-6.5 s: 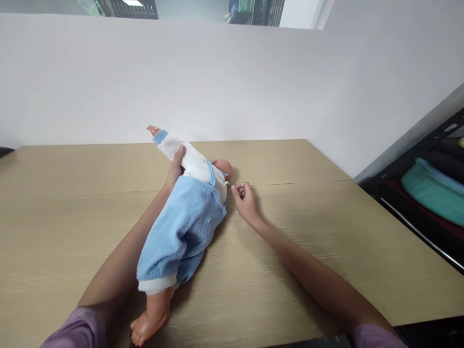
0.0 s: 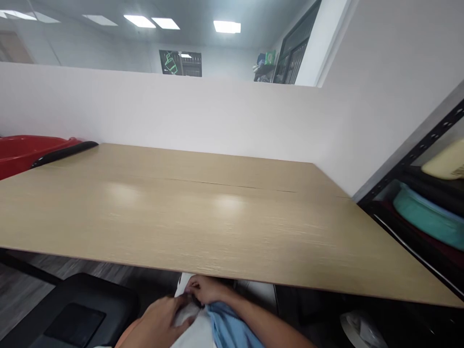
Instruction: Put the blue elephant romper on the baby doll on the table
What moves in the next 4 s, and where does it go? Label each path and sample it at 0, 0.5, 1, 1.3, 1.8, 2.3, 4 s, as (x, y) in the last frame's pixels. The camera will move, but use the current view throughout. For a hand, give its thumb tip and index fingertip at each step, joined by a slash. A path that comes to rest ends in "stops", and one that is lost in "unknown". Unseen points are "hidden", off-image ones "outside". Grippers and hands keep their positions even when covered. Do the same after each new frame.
baby doll in white top: (197, 334) (197, 337) (197, 340) (195, 343) (193, 339) outside outside
blue elephant romper: (232, 330) (241, 337) (242, 337) (243, 337) (238, 340) (237, 339) hidden
right hand: (188, 294)/(184, 298) (204, 283)/(202, 285) unknown

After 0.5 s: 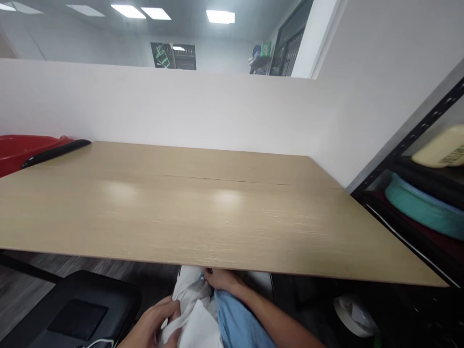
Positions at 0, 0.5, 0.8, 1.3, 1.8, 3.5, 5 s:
baby doll in white top: (196, 325) (196, 328) (195, 331) (193, 327) (190, 337) outside (191, 346)
blue elephant romper: (239, 324) (239, 323) (238, 322) (236, 326) (235, 325) hidden (266, 277)

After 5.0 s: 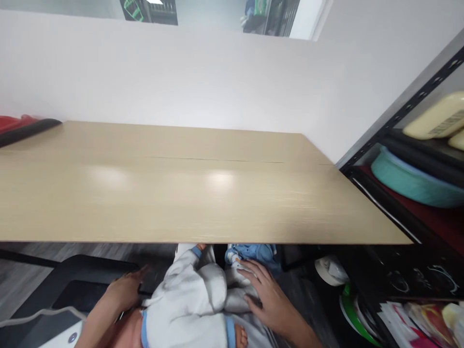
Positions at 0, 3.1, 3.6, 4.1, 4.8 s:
baby doll in white top: (192, 307) (222, 238) (220, 221) (220, 198) (222, 181)
left hand: (132, 298)/(151, 270) (169, 154)/(203, 160) (206, 138)/(221, 147) (216, 136)/(230, 150) (221, 128)/(234, 144)

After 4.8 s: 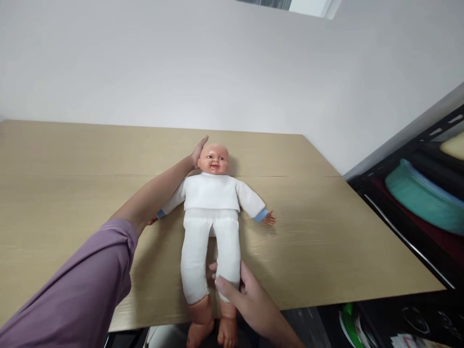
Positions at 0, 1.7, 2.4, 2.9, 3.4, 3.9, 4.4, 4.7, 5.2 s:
baby doll in white top: (212, 208) (208, 197) (207, 208) stops
left hand: (209, 135)/(226, 155) (227, 163)/(228, 165) outside outside/(233, 320) outside outside outside outside/(200, 301) outside/(211, 345)
right hand: (217, 280)/(214, 263) (235, 263)/(241, 254) unknown

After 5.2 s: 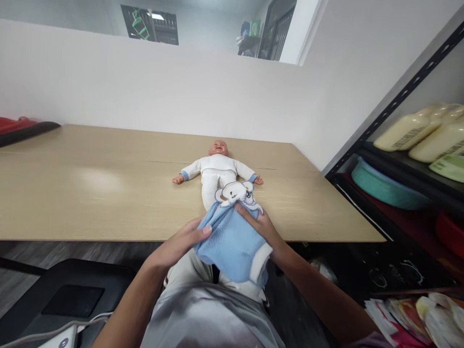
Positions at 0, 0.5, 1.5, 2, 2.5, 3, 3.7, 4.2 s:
blue elephant romper: (232, 237) (234, 252) (223, 222) (218, 220) (218, 209) (221, 208) (219, 203) (217, 203)
left hand: (215, 229)/(223, 223) (210, 221)/(216, 228) (209, 222)/(209, 223) (207, 221)/(211, 215) (209, 211)/(208, 200) (211, 206)/(211, 202) (207, 204)/(204, 206) (205, 210)/(207, 205)
right hand: (232, 206)/(227, 203) (229, 235)/(215, 227) (223, 228)/(222, 216) (224, 227)/(214, 215) (212, 221)/(216, 199) (219, 217)/(222, 210) (215, 217)/(216, 205) (217, 219)/(208, 203)

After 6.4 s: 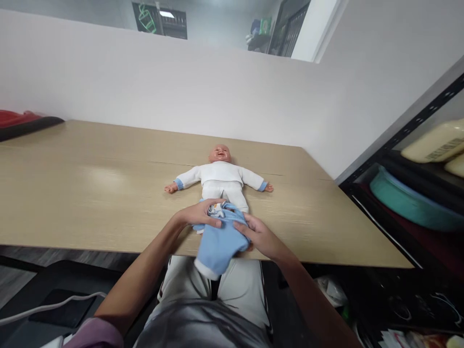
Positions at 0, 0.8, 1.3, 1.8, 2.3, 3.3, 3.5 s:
blue elephant romper: (221, 235) (226, 231) (236, 238) (238, 237) (226, 212) (231, 203) (231, 205)
left hand: (226, 228)/(232, 212) (227, 231)/(234, 210) (236, 239)/(227, 232) (231, 236)/(235, 229) (219, 213)/(228, 207) (235, 219)/(230, 206) (229, 215)/(228, 207)
right hand: (233, 225)/(227, 221) (232, 219)/(227, 217) (242, 247)/(243, 237) (246, 248)/(247, 235) (231, 224)/(229, 211) (233, 210)/(231, 200) (234, 212)/(230, 202)

